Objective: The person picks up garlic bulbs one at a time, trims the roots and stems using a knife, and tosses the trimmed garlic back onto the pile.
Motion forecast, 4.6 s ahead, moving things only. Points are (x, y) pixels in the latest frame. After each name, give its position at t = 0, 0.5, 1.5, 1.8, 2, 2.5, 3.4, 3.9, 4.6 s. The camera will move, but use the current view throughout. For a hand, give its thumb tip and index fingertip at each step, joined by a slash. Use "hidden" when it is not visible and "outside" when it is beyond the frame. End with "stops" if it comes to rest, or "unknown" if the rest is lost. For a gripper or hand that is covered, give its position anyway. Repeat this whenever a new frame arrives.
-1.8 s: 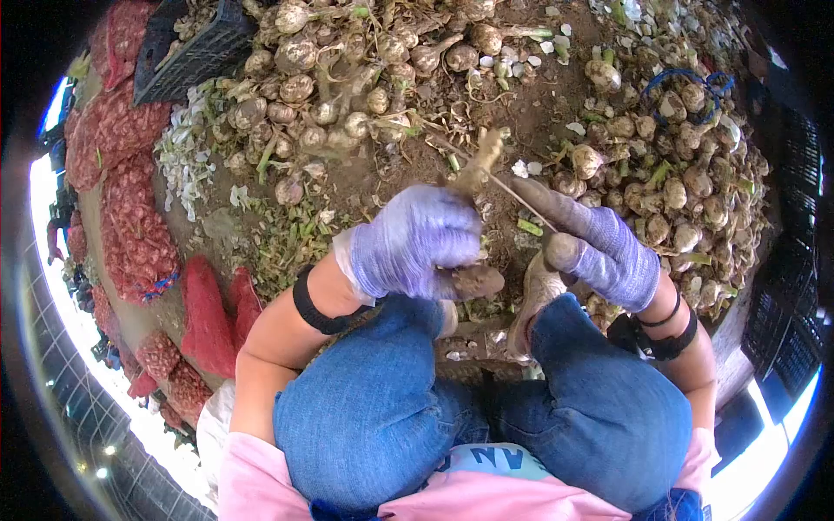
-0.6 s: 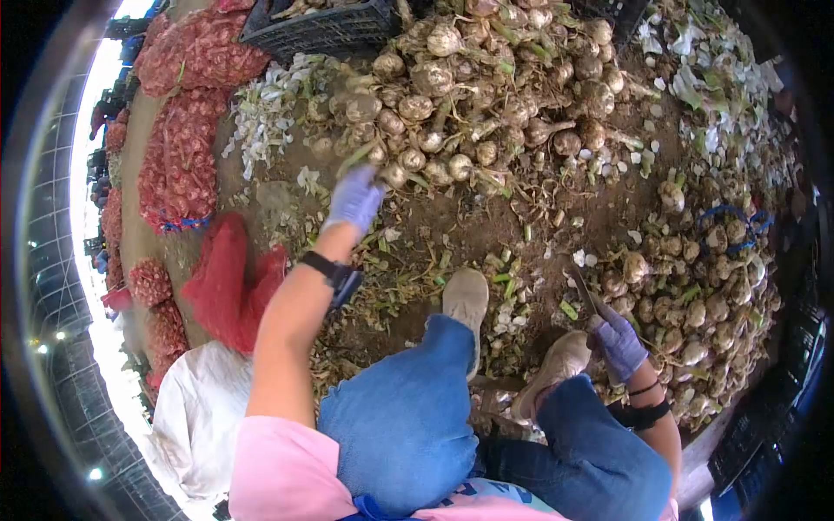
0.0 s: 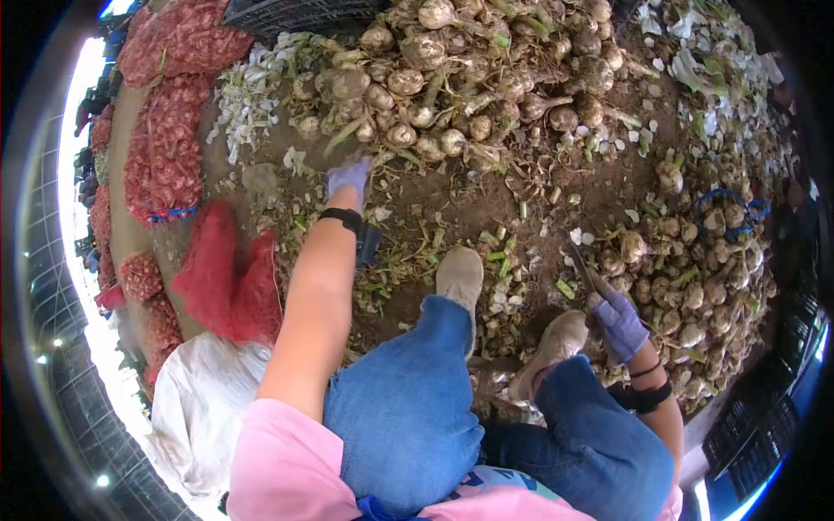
wide-bladed knife: (582, 271) (587, 263) (544, 286) (546, 287) (544, 289) (619, 244) (593, 271) (603, 245) (629, 244)
garlic bulb: hidden (448, 201) (590, 246) (573, 249) (572, 253) (554, 288) hidden hidden hidden
garlic bulb: hidden hidden hidden hidden hidden hidden (457, 140) (510, 176) (536, 225)
left hand: (366, 159)/(348, 169) (433, 210)/(452, 183) (595, 306)/(597, 211) (572, 307)/(590, 212) (579, 307)/(582, 221) (555, 334)/(577, 283) (482, 143)/(444, 125) (526, 208)/(509, 148) (548, 184)/(553, 194)
right hand: (593, 301)/(589, 275) (594, 292)/(589, 263) (574, 336)/(574, 283) (573, 330)/(576, 283) (573, 325)/(571, 286) (631, 290)/(622, 252) (599, 296)/(592, 272) (613, 286)/(610, 254) (623, 297)/(629, 241)

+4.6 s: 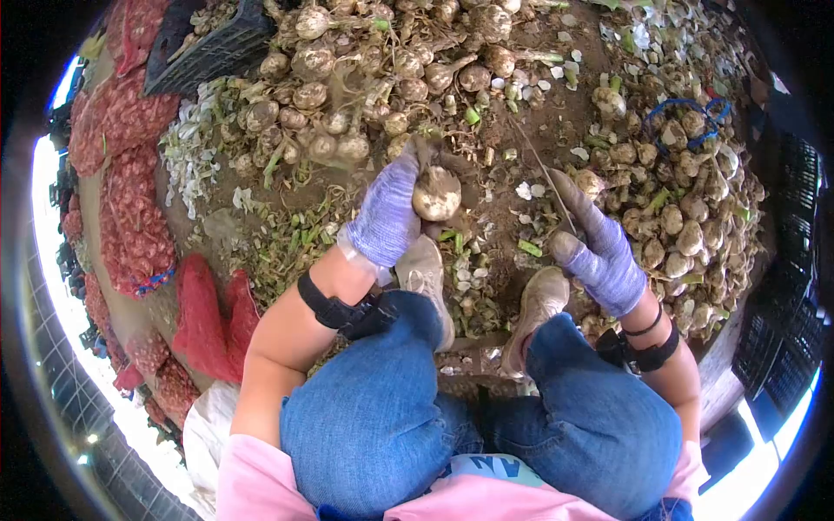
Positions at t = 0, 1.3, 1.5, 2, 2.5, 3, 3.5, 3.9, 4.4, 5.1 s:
wide-bladed knife: (550, 182) (451, 246) (445, 253) (575, 171) (509, 208) (526, 222) (536, 231) (482, 231) (456, 265) (571, 167)
garlic bulb: (437, 194) (482, 200) (485, 203) (470, 232) (476, 250) (658, 287) hidden hidden hidden hidden
garlic bulb: hidden (407, 151) (407, 151) (407, 151) (407, 151) (407, 151) (380, 150) (469, 186) (488, 210) (483, 213)
left hand: (429, 150)/(451, 157) (516, 268)/(499, 171) (512, 265)/(498, 168) (497, 269)/(489, 192) (501, 298)/(484, 276) (568, 248)/(580, 182) (381, 190)/(391, 156) (473, 252)/(462, 146) (505, 268)/(484, 172) (489, 269)/(484, 174)
right hand: (555, 244)/(554, 180) (513, 298)/(489, 238) (510, 300)/(481, 243) (578, 216)/(581, 175) (555, 273)/(529, 212) (545, 259)/(538, 237) (543, 256)/(536, 225) (531, 283)/(511, 225) (516, 299)/(484, 252) (582, 229)/(586, 180)

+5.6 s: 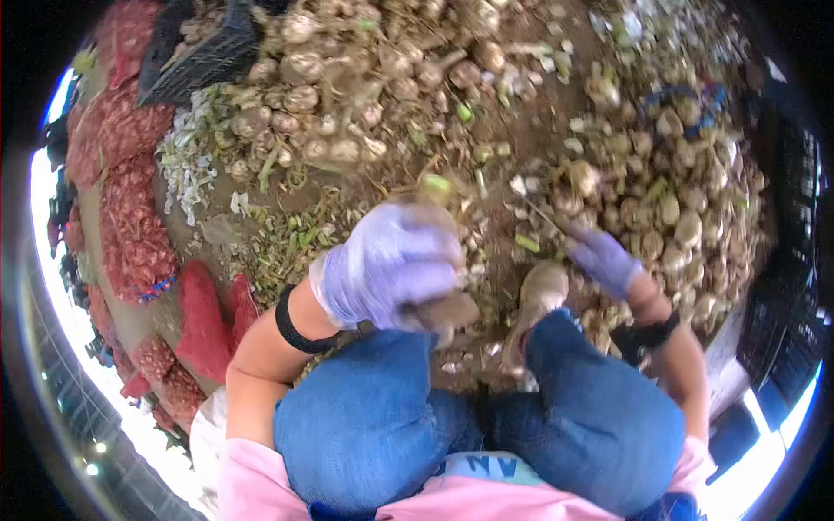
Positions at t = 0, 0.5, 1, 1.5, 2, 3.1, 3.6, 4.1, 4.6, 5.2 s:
wide-bladed knife: (545, 218) (531, 223) (481, 214) (448, 251) (560, 173) (527, 222) (474, 216) (544, 140) (534, 157) (545, 146)
garlic bulb: hidden hidden (421, 166) (464, 199) (461, 225) hidden hidden hidden hidden hidden
garlic bulb: (343, 151) (343, 151) (343, 151) (343, 151) (343, 151) (340, 145) (447, 169) (494, 218) (516, 231) (489, 192)
left hand: (475, 299)/(455, 273) (392, 161)/(405, 132) (451, 209)/(434, 136) (486, 239)/(487, 194) (488, 269)/(478, 209) (341, 178)/(360, 143) (424, 163)/(453, 166) (508, 258)/(495, 165) (489, 260)/(517, 193) (503, 233)/(481, 151)
right hand: (565, 247)/(558, 220) (549, 250)/(539, 222) (526, 266)/(512, 209) (508, 288)/(474, 237) (576, 223)/(578, 179) (544, 251)/(534, 225) (521, 266)/(503, 205) (541, 222)/(547, 144) (538, 243)/(540, 153) (542, 226)/(546, 151)

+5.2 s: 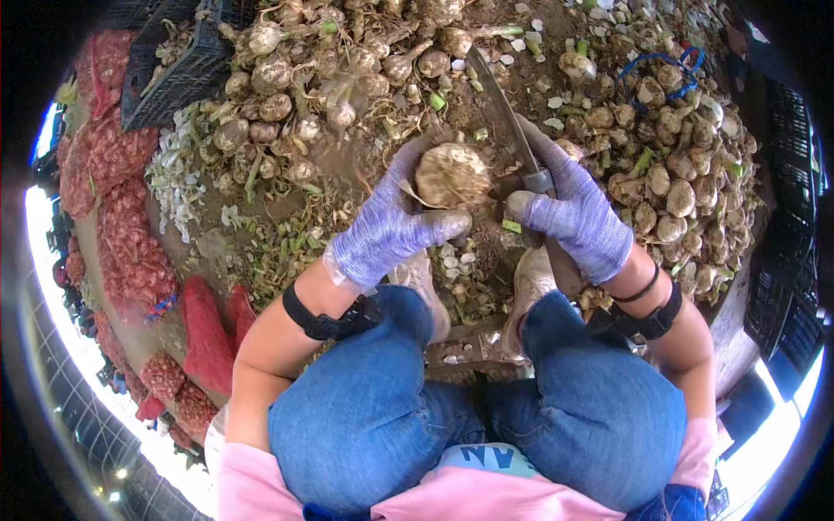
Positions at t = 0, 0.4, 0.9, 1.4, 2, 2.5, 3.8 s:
wide-bladed knife: (508, 124) (487, 123) (411, 234) (422, 243) (498, 173) (537, 213) (416, 227)
garlic bulb: (452, 177) (478, 219) (437, 180) (444, 196) (418, 233) (355, 192) hidden
left hand: (470, 217)/(444, 137) (494, 266)/(485, 175) (425, 186)/(468, 160) (475, 256)/(459, 172) (448, 267)/(434, 232) (392, 202)/(380, 171) (412, 127)/(485, 161)
right hand: (510, 207)/(513, 129) (509, 218)/(513, 124) (494, 283)/(455, 229) (493, 273)/(454, 228) (543, 228)/(522, 177) (545, 234)/(537, 208) (492, 265)/(444, 215)

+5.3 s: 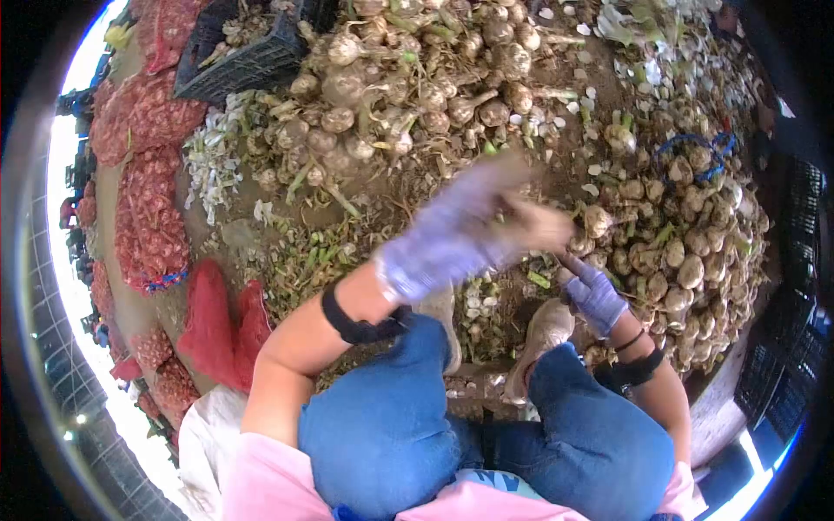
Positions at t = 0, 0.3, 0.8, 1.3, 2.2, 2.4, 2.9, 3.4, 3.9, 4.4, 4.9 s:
wide-bladed knife: (560, 258) (545, 239) (565, 216) (552, 198) (564, 203) (553, 202) (571, 198) (557, 196) (560, 196) (557, 203) (588, 199)
large garlic bulb: (343, 87) (328, 87) (436, 177) (534, 241) (542, 267) (528, 264) (529, 229) (535, 243) (544, 263) (538, 265) (534, 255)
left hand: (508, 239)/(504, 169) (378, 91)/(346, 64) (459, 209)/(422, 132) (530, 261)/(518, 193) (531, 245)/(530, 211) (505, 197)/(501, 171) (522, 263)/(528, 181) (526, 276)/(529, 193) (513, 273)/(558, 225) (515, 284)/(549, 220) (534, 299)/(532, 209)
right hand: (561, 280)/(557, 256) (561, 280)/(555, 252) (561, 261)/(564, 209) (546, 267)/(546, 204) (557, 274)/(554, 198) (556, 286)/(551, 195) (558, 252)/(559, 201) (544, 265)/(564, 196) (548, 272)/(560, 196) (543, 281)/(558, 205) (576, 238)/(580, 195)

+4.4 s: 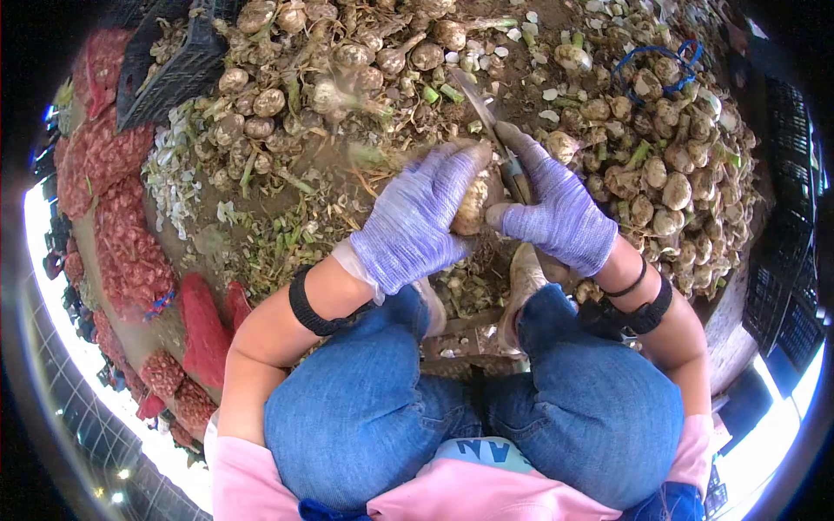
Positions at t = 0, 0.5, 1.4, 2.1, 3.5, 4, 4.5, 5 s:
wide-bladed knife: (491, 128) (533, 119) (392, 236) (540, 139) (501, 175) (398, 204) (406, 234) (508, 146)
large garlic bulb: (472, 202) (460, 190) (436, 168) (419, 193) hidden hidden hidden hidden
garlic bulb: (328, 96) (328, 96) (328, 96) (328, 96) (324, 92) (402, 153) (426, 177) (417, 214)
left hand: (465, 229)/(484, 149) (483, 242)/(463, 141) (457, 240)/(441, 145) (452, 248)/(403, 140) (345, 105)/(315, 85) (431, 211)/(413, 121) (467, 238)/(440, 153) (447, 255)/(442, 196)
right hand: (489, 219)/(497, 131) (523, 164)/(526, 118) (475, 279)/(423, 231) (557, 193)/(556, 150) (525, 229)/(512, 179) (477, 246)/(435, 198) (476, 266)/(433, 224) (545, 199)/(534, 156)

